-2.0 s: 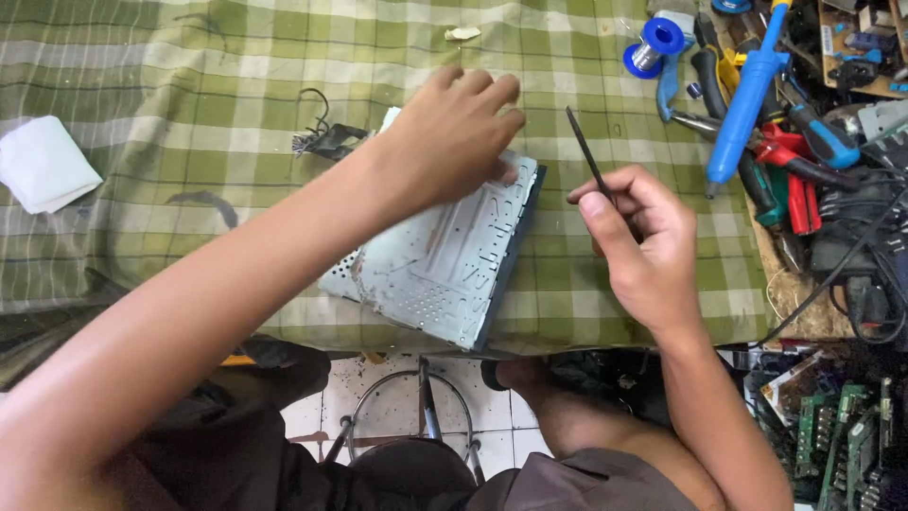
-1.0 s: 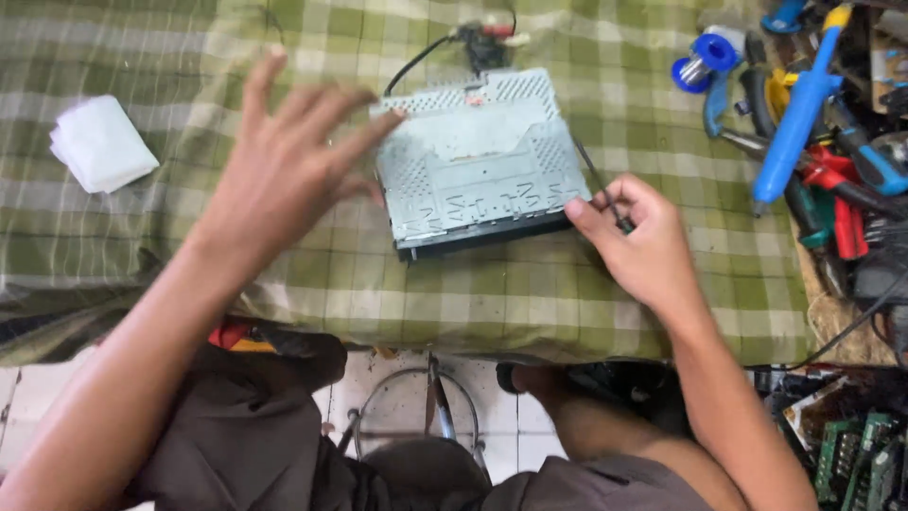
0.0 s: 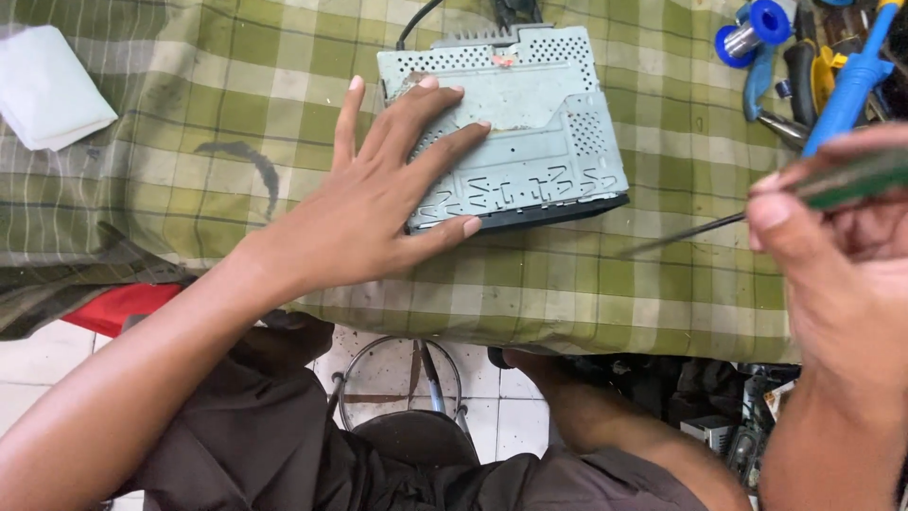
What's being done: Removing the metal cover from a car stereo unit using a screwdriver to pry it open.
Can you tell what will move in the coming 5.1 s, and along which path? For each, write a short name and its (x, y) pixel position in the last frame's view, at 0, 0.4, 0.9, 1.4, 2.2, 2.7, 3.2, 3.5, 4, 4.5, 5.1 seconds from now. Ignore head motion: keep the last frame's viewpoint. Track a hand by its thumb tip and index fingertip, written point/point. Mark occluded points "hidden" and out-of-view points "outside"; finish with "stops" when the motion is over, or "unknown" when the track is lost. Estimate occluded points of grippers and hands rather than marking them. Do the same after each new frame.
silver metal car stereo with black front: (504, 131) (486, 125) (475, 116) (473, 118) (472, 121) (465, 117) (456, 118) (459, 122) (464, 122) (470, 125) (474, 123)
green-handled screwdriver: (787, 202) (641, 167) (619, 175) (609, 189) (625, 164) (607, 212) (576, 299) (615, 192) (569, 94) (512, 103) (713, 158)
left hand: (479, 221)/(486, 130) (465, 229)/(488, 122) (447, 190)/(483, 119) (451, 207)/(483, 118) (451, 210)/(488, 124) (450, 209)/(486, 123) (448, 214)/(480, 129) (446, 213)/(482, 131) (449, 214)/(487, 133) stops
right hand: (757, 192)/(820, 144) (621, 154)/(695, 128) (602, 173)/(661, 147) (588, 192)/(652, 157) (610, 152)/(662, 125) (582, 215)/(604, 215) (584, 335)/(568, 285) (620, 180)/(650, 175) (539, 83)/(594, 44) (487, 76)/(507, 36) (732, 132)/(714, 145)

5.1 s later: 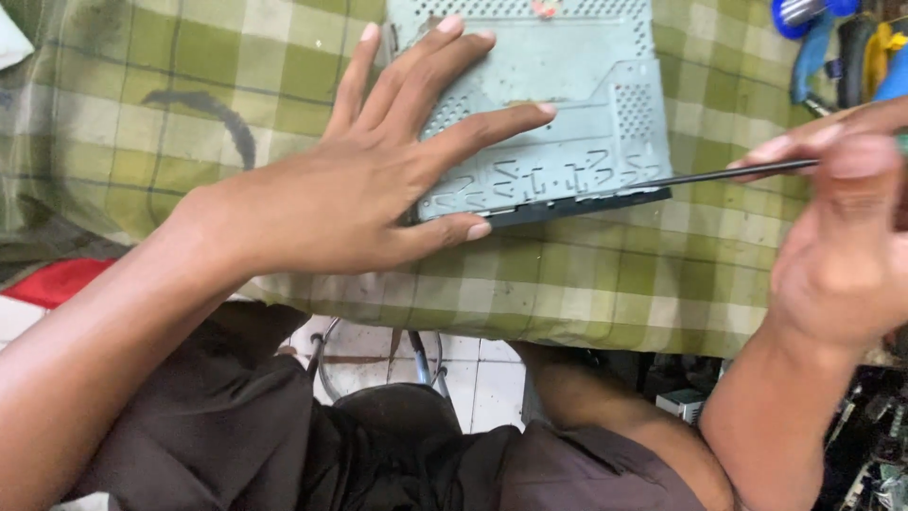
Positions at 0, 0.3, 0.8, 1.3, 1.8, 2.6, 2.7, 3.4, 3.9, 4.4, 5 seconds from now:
silver metal car stereo with black front: (529, 101) (542, 100) (548, 101) (548, 102) (556, 102) (557, 99) (562, 97) (572, 107) (560, 119) (525, 124) (492, 103)
green-handled screwdriver: (809, 165) (848, 165) (860, 179) (852, 173) (790, 87) (852, 118) (867, 120) (872, 131) (848, 115) (846, 197) (531, 146)
left hand: (487, 224)/(544, 113) (489, 225)/(551, 112) (491, 223)/(552, 112) (492, 221)/(552, 110) (504, 221)/(557, 114) (503, 216)/(558, 111) (511, 219)/(556, 114) (516, 226)/(562, 115) (501, 233)/(557, 119) (420, 249)/(460, 114) (420, 241)/(448, 111)
right hand: (848, 138)/(809, 147) (841, 141)/(864, 139) (851, 163)/outside (846, 155)/outside (797, 38)/(859, 17) outside outside outside outside (882, 202)/outside unknown

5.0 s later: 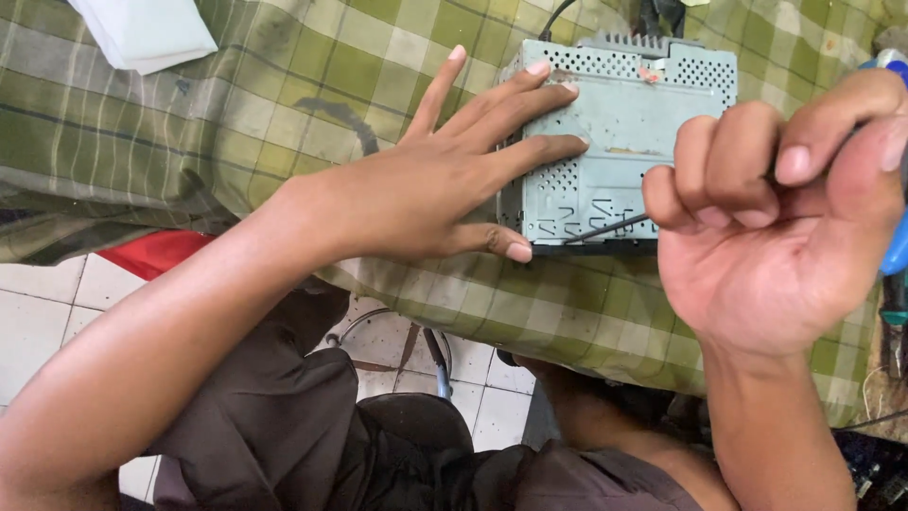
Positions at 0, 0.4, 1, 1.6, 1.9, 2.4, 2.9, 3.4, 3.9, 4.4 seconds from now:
silver metal car stereo with black front: (624, 148) (626, 144) (633, 153) (635, 156) (631, 151) (609, 143) (601, 144) (602, 148) (592, 148) (601, 149)
green-handled screwdriver: (724, 193) (694, 193) (712, 234) (727, 222) (727, 230) (677, 237) (660, 258) (616, 281) (622, 251) (621, 242)
left hand: (532, 256)/(580, 148) (533, 254)/(578, 151) (529, 260)/(580, 155) (525, 263)/(583, 155) (523, 240)/(582, 152) (497, 255)/(573, 151) (496, 260)/(569, 149) (498, 269)/(570, 147) stops
right hand: (883, 144)/(791, 181) (819, 134)/(759, 172) (844, 216)/(795, 256) (872, 192)/(810, 215) (890, 199)/(837, 258) (804, 226)/(752, 253) (671, 307)/(728, 315) (663, 339)/(715, 310) (684, 251)/(704, 274) (717, 227)/(658, 257)

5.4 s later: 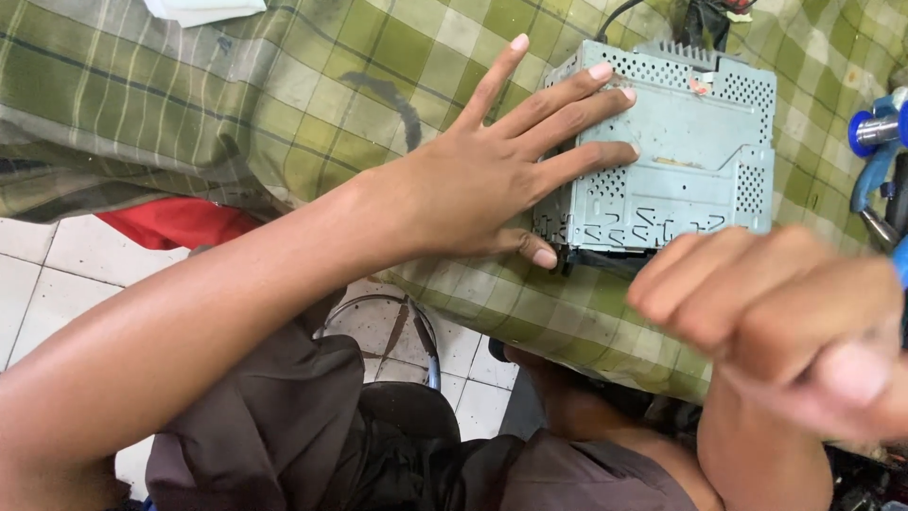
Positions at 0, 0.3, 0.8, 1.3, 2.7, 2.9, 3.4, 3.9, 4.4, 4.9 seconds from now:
silver metal car stereo with black front: (664, 153) (667, 156) (682, 172) (704, 185) (743, 278) (771, 275) (895, 198) (904, 180) outside (900, 144)
green-handled screwdriver: (738, 312) (759, 265) outside (658, 334) outside outside outside outside hidden hidden
left hand: (546, 272)/(635, 146) (561, 275)/(642, 149) (579, 295)/(659, 179) (575, 281)/(671, 180) (663, 336)/outside (746, 334)/outside (853, 319)/outside (876, 290)/outside (893, 263)/outside (882, 267)/outside
right hand: (828, 376)/(789, 391) (765, 339)/(836, 329) (717, 352)/(739, 361) (591, 302)/(618, 317) (867, 374)/(860, 361) (892, 363)/(874, 345) (902, 335)/outside outside unknown

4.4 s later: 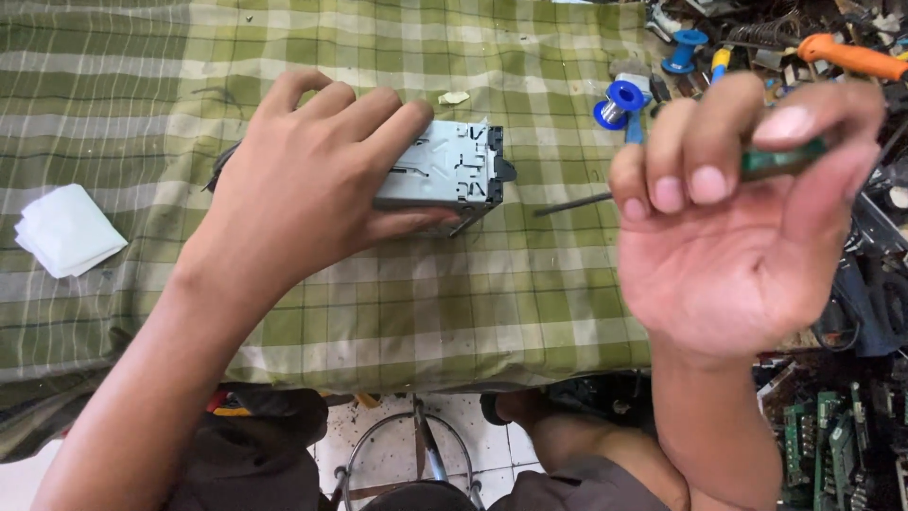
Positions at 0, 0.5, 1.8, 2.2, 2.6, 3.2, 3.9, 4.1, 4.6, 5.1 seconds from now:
silver metal car stereo with black front: (390, 168) (382, 169) (399, 171) (397, 176) (397, 169) (388, 157) (389, 171) (386, 173) (382, 177) (407, 210)
green-handled screwdriver: (695, 179) (652, 153) (648, 157) (631, 146) (654, 154) (531, 176) (526, 179) (524, 178) (529, 189) (549, 201)
left hand: (454, 218)/(411, 123) (452, 222)/(409, 126) (454, 232)/(409, 126) (457, 231)/(411, 130) (450, 218)/(422, 108) (435, 210)/(390, 102) (385, 226)/(329, 126) (375, 229)/(328, 134) (373, 232)/(332, 125) (389, 255)/(357, 143)
right hand: (854, 157)/(776, 145) (800, 141)/(742, 169) (762, 126)/(718, 157) (722, 112)/(696, 143) (661, 155)/(629, 106) (468, 205)/(488, 109) (449, 225)/(478, 127) (450, 227)/(478, 137) (464, 234)/(480, 139) (490, 268)/(505, 157)

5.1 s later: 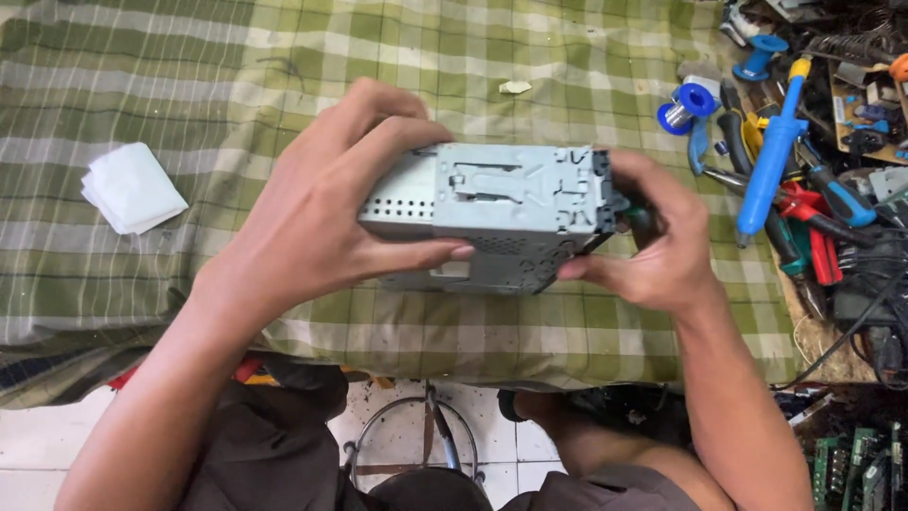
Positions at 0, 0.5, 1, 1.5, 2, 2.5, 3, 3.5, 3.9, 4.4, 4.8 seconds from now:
silver metal car stereo with black front: (485, 210) (506, 212) (500, 202) (529, 172) (502, 169) (477, 171) (478, 176) (482, 178) (483, 192) stops
green-handled screwdriver: (634, 214) (648, 210) (637, 197) (692, 168) (608, 140) (650, 198) (636, 199) (635, 210) (635, 222) (610, 231) (646, 212)
left hand: (468, 256)/(448, 136) (492, 249)/(474, 144) (494, 226)/(467, 123) (472, 183)/(452, 98) (449, 171)/(437, 67) (399, 185)/(367, 118) (405, 208)/(364, 127) (405, 235)/(364, 149) (408, 242)/(370, 157) (393, 265)/(355, 170) (394, 274)/(356, 170)
right hand: (560, 278)/(590, 163) (575, 258)/(599, 166) (566, 247)/(578, 170) (598, 195)/(625, 109) (519, 177)/(546, 93) (601, 217)/(607, 141) (572, 229)/(576, 172) (568, 249)/(571, 175) (567, 257)/(566, 180) (538, 279)/(548, 201) (591, 256)/(605, 167)

